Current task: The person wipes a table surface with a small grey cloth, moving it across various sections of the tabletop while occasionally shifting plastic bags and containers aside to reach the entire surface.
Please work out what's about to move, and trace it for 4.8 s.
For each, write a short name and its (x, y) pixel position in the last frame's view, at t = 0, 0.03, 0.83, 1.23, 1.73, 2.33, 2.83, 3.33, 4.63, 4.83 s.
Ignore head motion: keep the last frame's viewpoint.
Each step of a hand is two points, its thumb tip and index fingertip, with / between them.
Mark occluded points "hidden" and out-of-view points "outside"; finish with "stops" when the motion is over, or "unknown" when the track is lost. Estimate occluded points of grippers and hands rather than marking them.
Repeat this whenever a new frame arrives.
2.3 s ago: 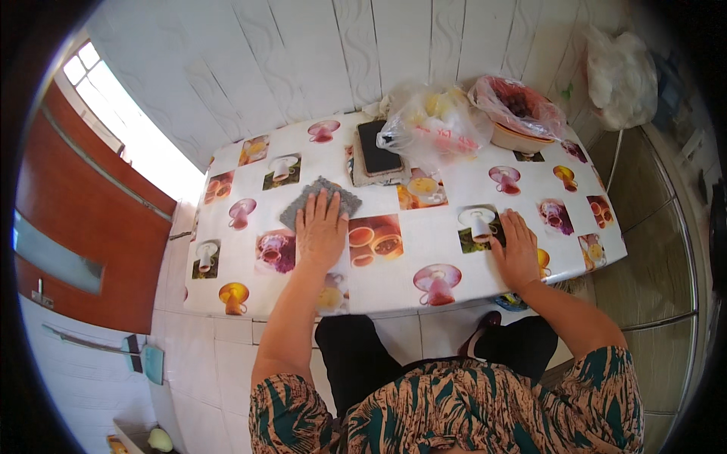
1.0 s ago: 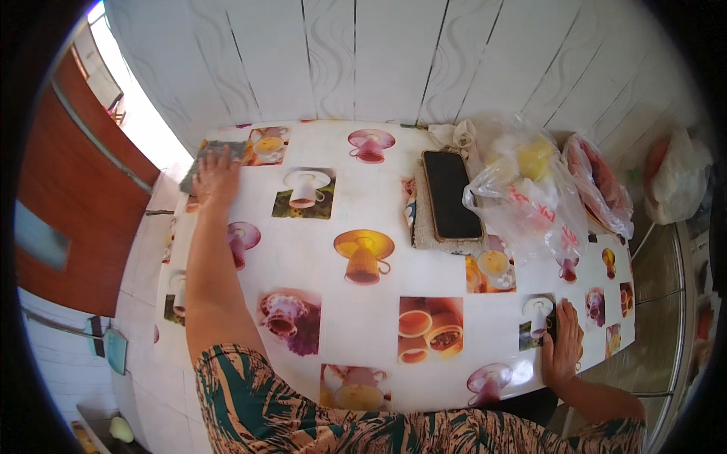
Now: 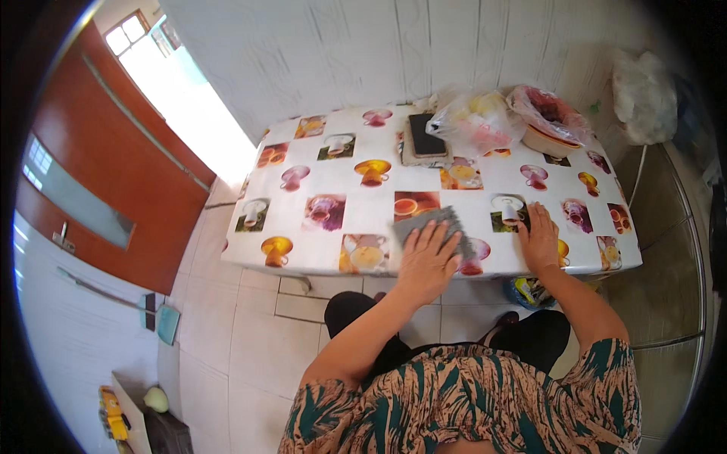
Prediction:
small grey cloth: (433, 235) (437, 234) (252, 245) (415, 239) (264, 230) (229, 241) (309, 250) (459, 250) (336, 220) (358, 227)
left hand: (455, 257)/(455, 231) (461, 260)/(461, 233) (272, 239)/(258, 226) (443, 255)/(431, 225) (280, 231)/(262, 218) (236, 238)/(215, 245) (323, 251)/(295, 246) (466, 259)/(456, 227) (346, 223)/(325, 205) (372, 232)/(353, 214)

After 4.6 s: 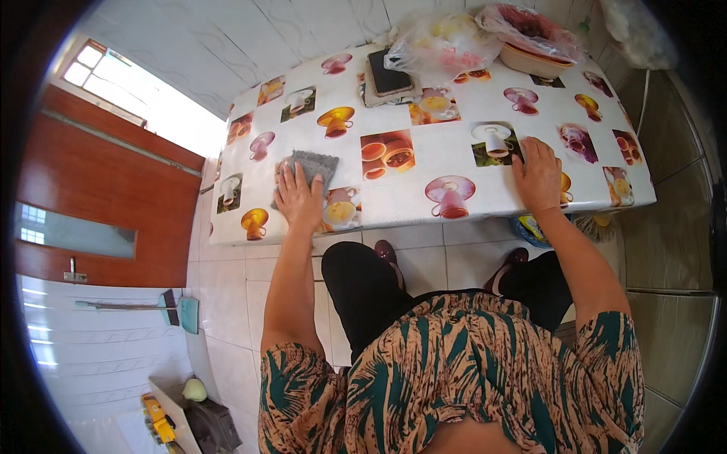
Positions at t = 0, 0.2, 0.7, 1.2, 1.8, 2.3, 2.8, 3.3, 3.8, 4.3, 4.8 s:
small grey cloth: (308, 179) (326, 184) (319, 189) (322, 188) stops
left hand: (319, 180)/(297, 166) (343, 185)/(320, 170) (327, 187)/(324, 188) (290, 185)/(285, 180) (293, 175)/(289, 172) (306, 182)/(309, 173) (315, 169)/(315, 165) (324, 175)/(325, 167) (328, 175)/(329, 170) (331, 185)/(332, 173) (348, 190)/(330, 169)

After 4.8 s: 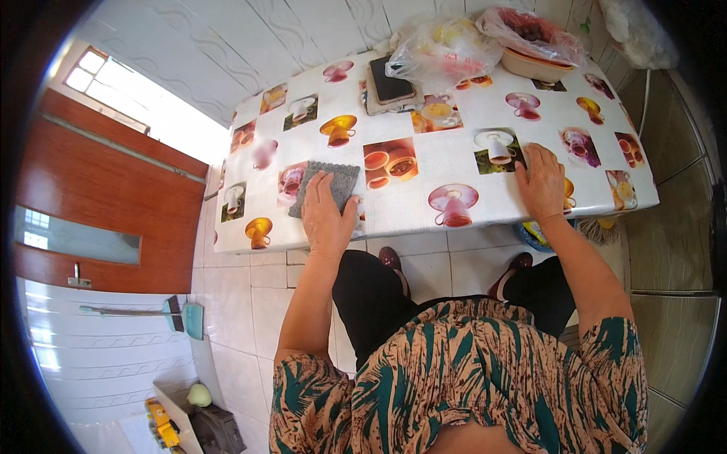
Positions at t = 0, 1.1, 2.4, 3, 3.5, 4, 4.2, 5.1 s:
small grey cloth: (326, 191) (327, 184) (380, 195) (371, 191) (376, 190) (373, 199) (379, 194) (383, 194)
left hand: (351, 198)/(333, 177) (342, 174)/(329, 158) (400, 214)/(392, 192) (380, 203)/(378, 190) (397, 207)/(389, 201) (380, 207)/(375, 202) (390, 212)/(389, 202) unknown
right hand: (520, 165)/(529, 149) (521, 165)/(528, 147) (425, 205)/(417, 195) (401, 180)/(403, 181) (407, 191)/(411, 184) (384, 162)/(390, 186) (375, 173)/(391, 172) (393, 166)/(398, 155)

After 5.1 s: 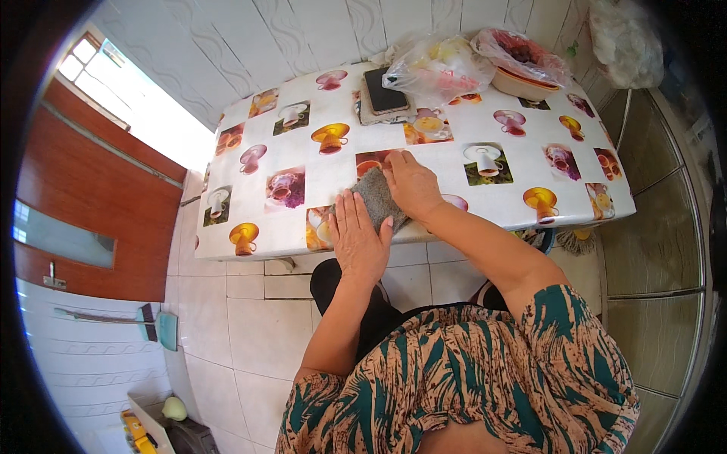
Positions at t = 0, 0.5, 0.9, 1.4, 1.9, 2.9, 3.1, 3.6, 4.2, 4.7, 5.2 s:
small grey cloth: (373, 202) (372, 202) (343, 187) (299, 180) (358, 190) (249, 201) (349, 178) (337, 165) (333, 98) (252, 110) (226, 139)
right hand: (383, 176)/(388, 166) (439, 196)/(434, 171) (488, 206)/(482, 172) (488, 207)/(482, 172) (490, 206)/(485, 172) (488, 209)/(484, 174) (491, 209)/(486, 174) (490, 210)/(485, 174) (495, 220)/(489, 180) (500, 221)/(502, 192) (497, 221)/(496, 187)

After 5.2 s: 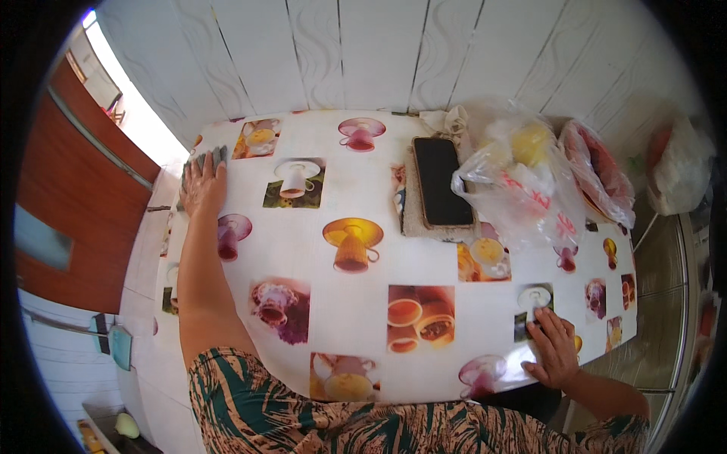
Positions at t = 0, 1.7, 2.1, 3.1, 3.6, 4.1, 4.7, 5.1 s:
small grey cloth: (204, 170) (178, 266) (314, 177) (406, 312) (460, 337) (531, 315) (567, 313) (475, 335)
left hand: (221, 165)/(206, 152) (196, 248)/(174, 242) (344, 179)/(325, 155) (438, 326)/(422, 290) (379, 303)/(354, 274) (355, 308)/(320, 279) (351, 313)/(317, 285) (344, 304)/(312, 276)
right hand: (524, 365)/(532, 326) (522, 357)/(530, 320) (522, 358)/(530, 321) (537, 331)/(550, 302) (469, 347)/(481, 311) (494, 332)/(519, 295) (536, 321)/(560, 295) (441, 369)/(452, 331)

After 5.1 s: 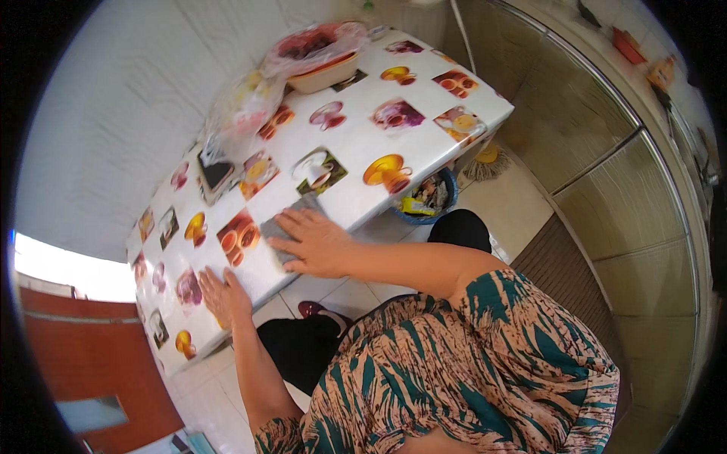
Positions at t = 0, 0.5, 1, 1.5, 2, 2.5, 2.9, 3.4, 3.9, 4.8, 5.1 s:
small grey cloth: (294, 227) (474, 115) (453, 70) (389, 58) (465, 79) (405, 132) (286, 235) (445, 90) (379, 99) (311, 112) (306, 164)
left hand: (225, 271)/(204, 270) (215, 287)/(205, 282) (218, 295)/(208, 291) (217, 302)/(208, 298) (220, 293)/(210, 288) (221, 283)/(210, 281) (222, 282)/(212, 278) (223, 289)/(213, 282) (225, 291)/(213, 283) (229, 286)/(215, 279) (229, 283)/(215, 277)
right hand: (287, 266)/(273, 236) (451, 123)/(458, 101) (428, 76)/(437, 62) (368, 69)/(374, 55) (448, 86)/(453, 70) (384, 154)/(386, 123) (286, 274)/(265, 245) (424, 103)/(428, 85) (357, 119)/(359, 94) (288, 138)/(295, 111) (307, 199)/(297, 168)

